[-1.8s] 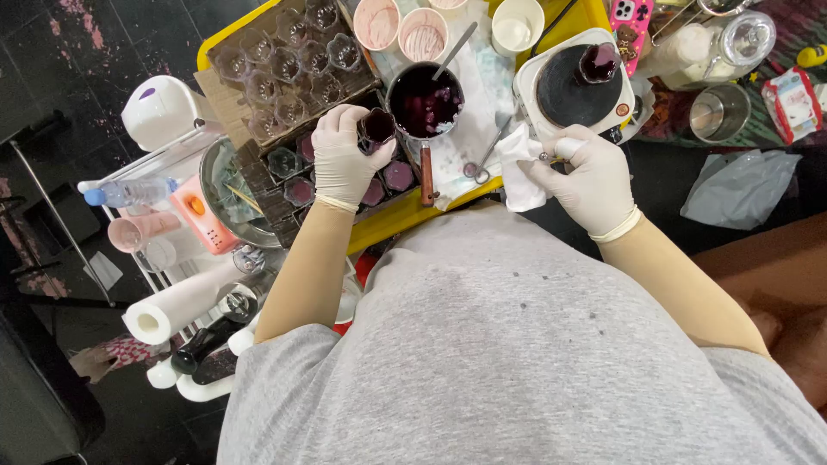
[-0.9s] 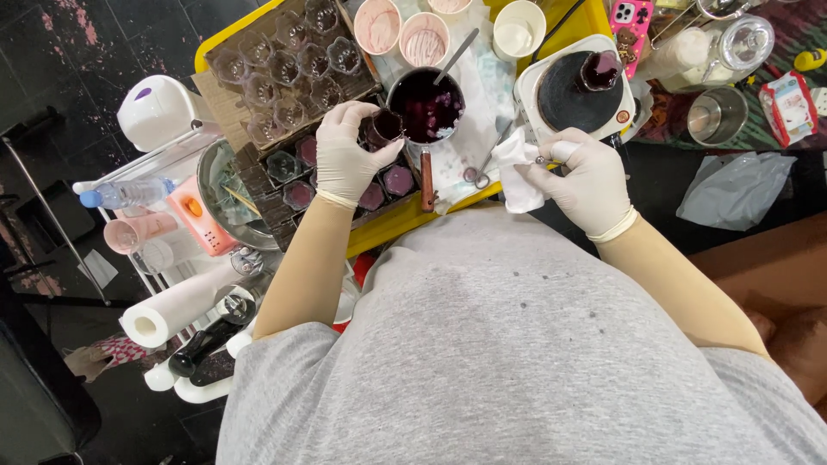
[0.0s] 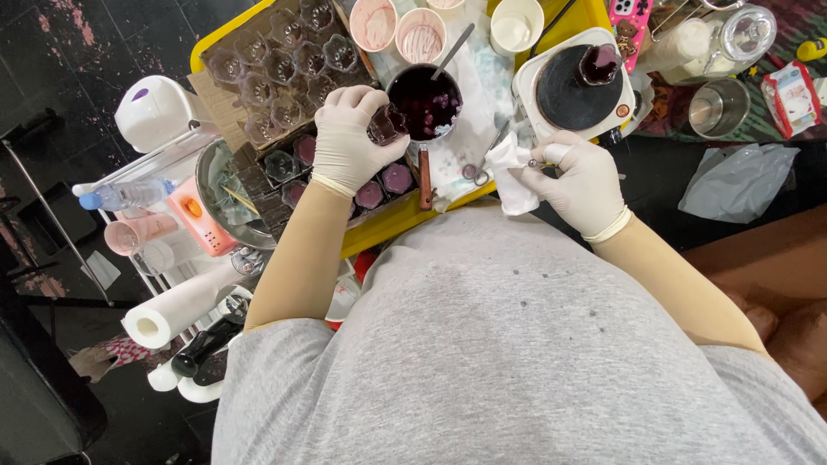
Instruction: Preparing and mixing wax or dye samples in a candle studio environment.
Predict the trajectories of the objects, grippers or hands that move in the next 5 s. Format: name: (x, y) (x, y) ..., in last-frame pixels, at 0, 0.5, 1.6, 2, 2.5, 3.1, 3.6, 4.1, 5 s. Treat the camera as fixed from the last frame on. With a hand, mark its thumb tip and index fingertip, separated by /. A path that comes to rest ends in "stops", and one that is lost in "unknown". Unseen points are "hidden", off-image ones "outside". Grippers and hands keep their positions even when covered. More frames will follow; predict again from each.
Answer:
small faceted glass cup: (386, 124) (392, 124) (404, 122) (395, 130) (387, 142) (386, 146) (362, 134) (350, 123) (357, 79)
crumpled white paper tissue: (510, 173) (509, 176) (501, 176) (500, 176) (501, 178) (502, 180) (502, 182) (492, 174) (497, 177)
long thin metal stirring spoon: (548, 164) (548, 167) (542, 170) (542, 169) (542, 170) (545, 173) (544, 174) (566, 174) (568, 180)
left hand: (402, 141)/(388, 104) (406, 140)/(391, 103) (413, 143)/(395, 108) (409, 143)/(390, 108) (405, 151)/(382, 123) (400, 166)/(375, 133) (376, 148)/(352, 126) (358, 131)/(336, 112) (374, 86)/(328, 74)
right hand: (517, 173)/(529, 164) (516, 175)/(525, 163) (506, 177)/(516, 165) (506, 177)/(516, 166) (509, 178)/(519, 168) (508, 181)/(521, 170) (509, 183)/(519, 172) (501, 179)/(507, 170) (503, 180)/(510, 173)

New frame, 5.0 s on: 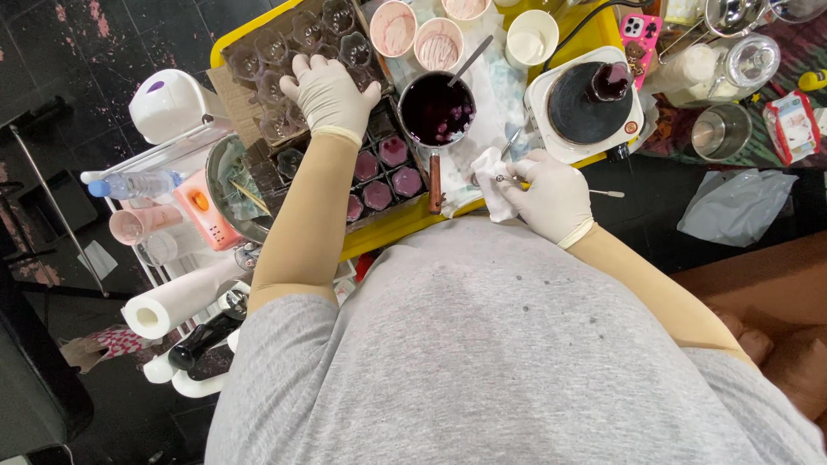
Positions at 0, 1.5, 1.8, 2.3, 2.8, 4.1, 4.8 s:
small faceted glass cup: (360, 81) (335, 87) stops
small faceted glass cup of dark purple wax: (610, 83) (610, 83) (610, 83) (610, 83) (610, 83) (554, 82) (562, 84)
crumpled white paper tissue: (492, 181) (545, 146) (512, 163) (517, 156) (424, 196) (364, 216) (364, 216)
long thin metal stirring spoon: (561, 186) hidden (604, 178) (575, 156) (543, 159) (585, 69) (587, 70)
left hand: (377, 89)/(333, 75) (497, 170)/(512, 156) (466, 143)/(516, 164) (476, 163)/(496, 152) (418, 205)/(423, 190) (366, 230)/(345, 215) (363, 226)/(338, 212)
right hand: (499, 184)/(506, 178) (546, 149)/(547, 141) (512, 185)/(520, 158) (524, 160)/(515, 149) (480, 187)/(479, 153) (565, 109)/(564, 59) (563, 110)/(577, 61)

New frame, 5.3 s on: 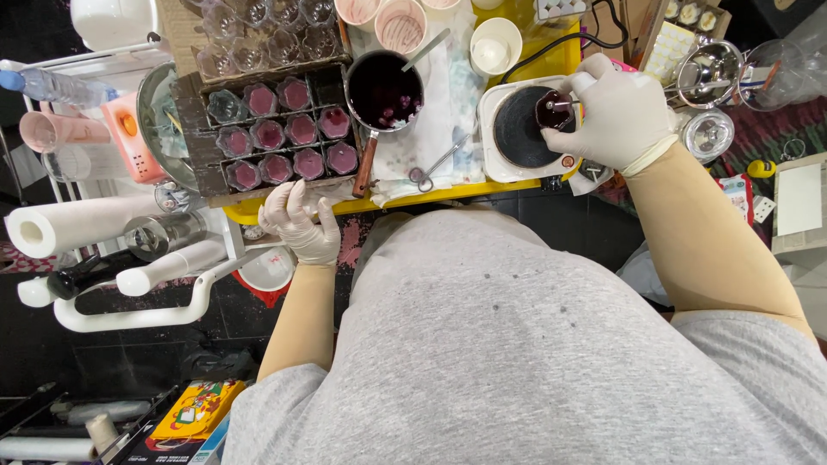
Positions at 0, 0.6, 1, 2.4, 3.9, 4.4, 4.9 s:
small faceted glass cup of dark purple wax: (556, 111) (555, 116) (553, 119) (420, 152) (429, 154) stops
crumpled white paper tissue: (331, 194) (331, 194) (331, 194) (331, 194) (331, 194) (361, 191) (363, 194)
long thin metal stirring spoon: (576, 102) (571, 109) (572, 110) (511, 134) (530, 183) (513, 198) (444, 228)
left hand: (324, 198)/(301, 181) (323, 198)/(298, 180) (318, 195)/(290, 176) (288, 189)/(253, 166) (326, 159)/(320, 146) (347, 200)/(338, 197) (338, 192)/(342, 187)
right hand: (547, 134)/(571, 97) (546, 134)/(575, 104) (546, 132)/(576, 107) (433, 174)/(443, 137) (452, 178)/(466, 163) (451, 176)/(463, 169) (394, 212)/(385, 183)

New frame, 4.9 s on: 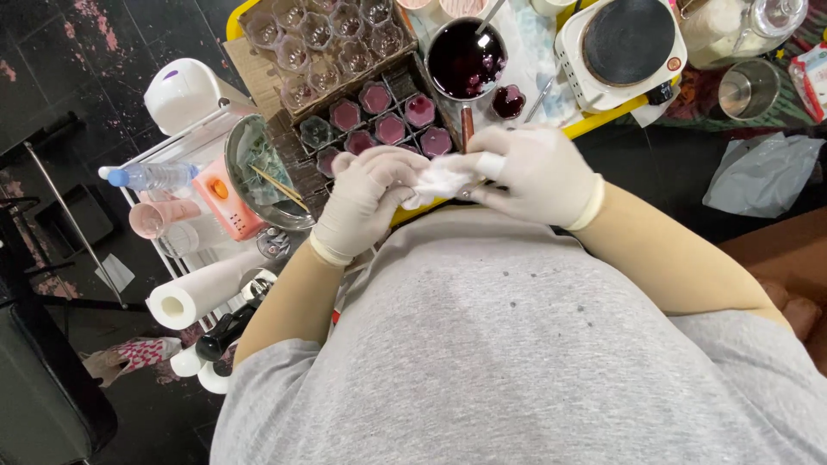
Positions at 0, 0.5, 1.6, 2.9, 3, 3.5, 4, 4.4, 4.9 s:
crumpled white paper tissue: (437, 180) (447, 194) (423, 185) (414, 196) stops
long thin metal stirring spoon: (523, 194) (506, 194) (591, 64) (513, 97) stops
left hand: (408, 191)/(412, 184) (441, 194)/(441, 170) (428, 196)/(423, 194) (502, 119)/(456, 132) (502, 125)/(462, 133) (499, 127)/(463, 134) (499, 129)/(462, 135) (498, 129)/(459, 136) (502, 127)/(457, 131)
right hand: (468, 192)/(453, 165) (459, 191)/(455, 175) (618, 45)/(610, 49) (529, 94)/(524, 86) (529, 95)/(526, 87) (527, 99)/(524, 92) (529, 94)/(524, 88) (522, 98)/(519, 90) (526, 101)/(521, 94)

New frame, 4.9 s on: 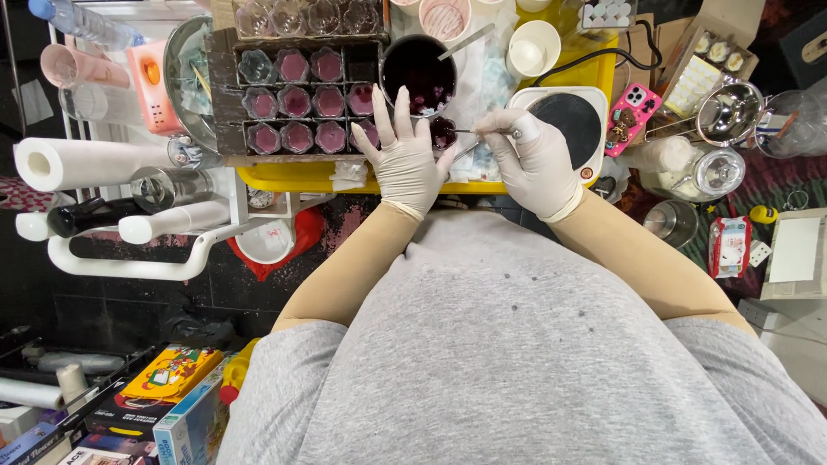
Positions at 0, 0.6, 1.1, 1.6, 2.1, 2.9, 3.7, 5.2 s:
crumpled white paper tissue: (348, 174) (348, 174) (348, 174) (348, 174) (351, 175) (333, 175) (356, 167) (368, 124)
long thin metal stirring spoon: (478, 132) (477, 134) (481, 132) (484, 134) (483, 139) (485, 139) (563, 97) (605, 50)
left hand: (461, 147)/(420, 131) (459, 150)/(418, 135) (457, 156)/(419, 136) (460, 154)/(418, 136) (360, 171)/(343, 157) (331, 175)/(326, 177) (345, 160)/(332, 145) (360, 117)/(358, 100)
right hand: (488, 134)/(486, 126) (487, 135)/(488, 126) (492, 134)/(492, 125) (495, 135)/(492, 128) (492, 137)/(488, 131) (497, 136)/(492, 135) (613, 84)/(607, 77) (643, 35)/(660, 33)

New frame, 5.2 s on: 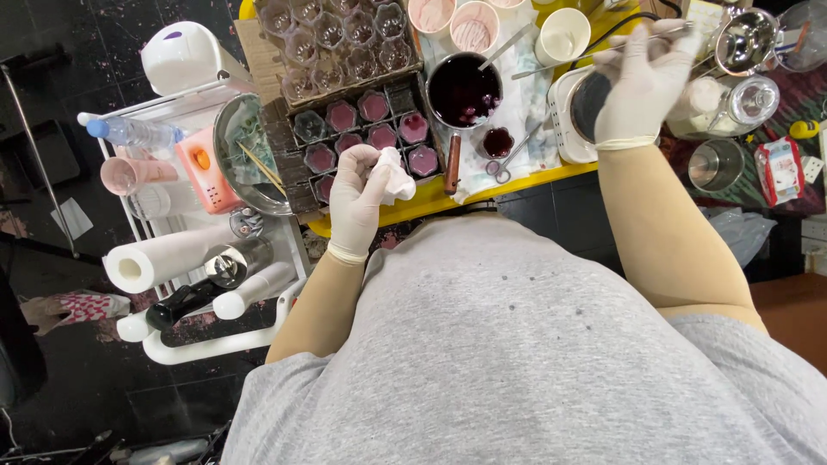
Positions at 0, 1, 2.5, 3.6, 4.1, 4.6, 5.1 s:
small faceted glass cup of dark purple wax: (498, 142) (498, 142) (498, 142) (512, 153) (515, 155) (541, 161) (545, 173)
crumpled white paper tissue: (393, 176) (537, 176) (513, 223) (520, 216) (521, 216) (529, 199) (552, 195)
long thin metal stirring spoon: (600, 52) (641, 137) (617, 89) (586, 87) (586, 88) (614, 93) (628, 91)
left hand: (385, 171)/(379, 156) (504, 169)/(505, 139) (515, 226)/(507, 230) (513, 220)/(507, 202) (513, 218)/(507, 199) (519, 194)/(509, 175) (519, 184)/(570, 157)
right hand: (635, 30)/(650, 24) (557, 201)/(573, 195) (562, 188)/(571, 145) (537, 183)/(540, 143) (537, 187)/(545, 146) (571, 203)/(582, 158) (585, 212)/(589, 163)

